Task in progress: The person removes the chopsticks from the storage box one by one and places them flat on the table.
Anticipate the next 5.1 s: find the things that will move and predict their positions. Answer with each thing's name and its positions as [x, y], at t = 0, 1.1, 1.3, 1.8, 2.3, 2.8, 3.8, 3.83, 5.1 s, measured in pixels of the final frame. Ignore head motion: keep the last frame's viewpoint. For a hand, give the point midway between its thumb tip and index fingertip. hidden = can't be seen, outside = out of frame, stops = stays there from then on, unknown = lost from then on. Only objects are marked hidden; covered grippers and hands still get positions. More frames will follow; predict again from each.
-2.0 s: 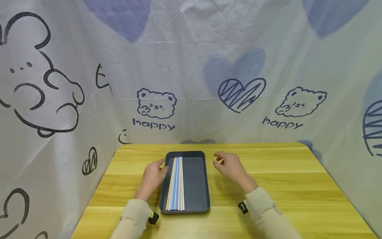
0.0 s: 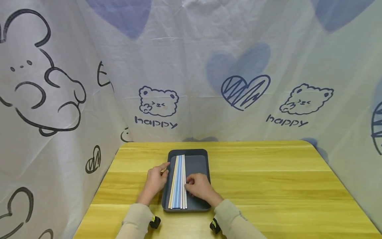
pale pink chopstick: [186, 182] [187, 182] [187, 181] [188, 181] [190, 179] [199, 171] [221, 171] [221, 171] [222, 177]
right hand: [185, 181] [186, 184] [186, 184] [188, 185] [189, 183] [198, 175] [218, 174] [218, 174] [219, 178]

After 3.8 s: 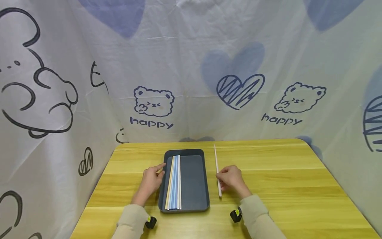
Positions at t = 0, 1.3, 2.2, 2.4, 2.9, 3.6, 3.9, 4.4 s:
right hand: [215, 174] [216, 178] [212, 172] [208, 169] [197, 170] [184, 178] [182, 179] [181, 182]

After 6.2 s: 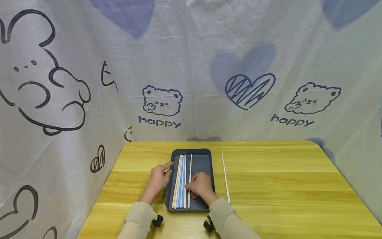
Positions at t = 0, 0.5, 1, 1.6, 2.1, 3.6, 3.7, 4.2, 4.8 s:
white chopstick: [190, 181] [191, 181] [193, 179] [197, 173] [210, 167] [231, 174] [232, 176] stops
right hand: [188, 183] [189, 184] [191, 182] [195, 174] [207, 168] [227, 173] [228, 173] [228, 176] [229, 177]

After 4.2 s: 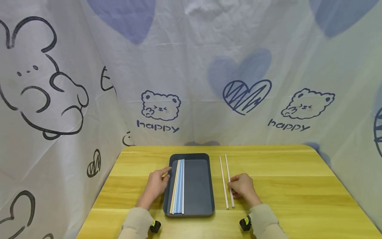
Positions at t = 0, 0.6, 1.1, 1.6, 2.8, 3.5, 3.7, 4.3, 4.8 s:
right hand: [226, 180] [227, 181] [227, 181] [224, 174] [199, 173] [191, 177] [188, 178] [185, 183] [183, 184]

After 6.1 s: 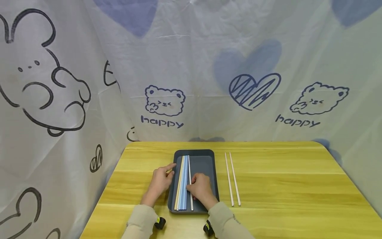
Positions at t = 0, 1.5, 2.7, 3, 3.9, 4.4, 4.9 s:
pale pink chopstick: [190, 183] [194, 181] [223, 170] [228, 172] [241, 177] stops
right hand: [189, 182] [192, 181] [219, 170] [226, 172] [237, 176] stops

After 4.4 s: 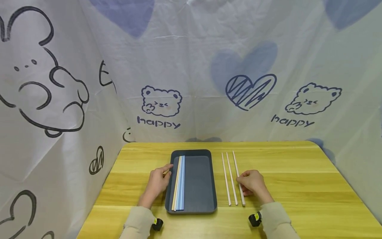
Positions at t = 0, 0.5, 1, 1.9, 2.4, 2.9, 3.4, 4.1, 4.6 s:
right hand: [234, 177] [234, 179] [235, 179] [221, 172] [214, 171] [206, 171] [195, 175] [188, 181] [183, 184]

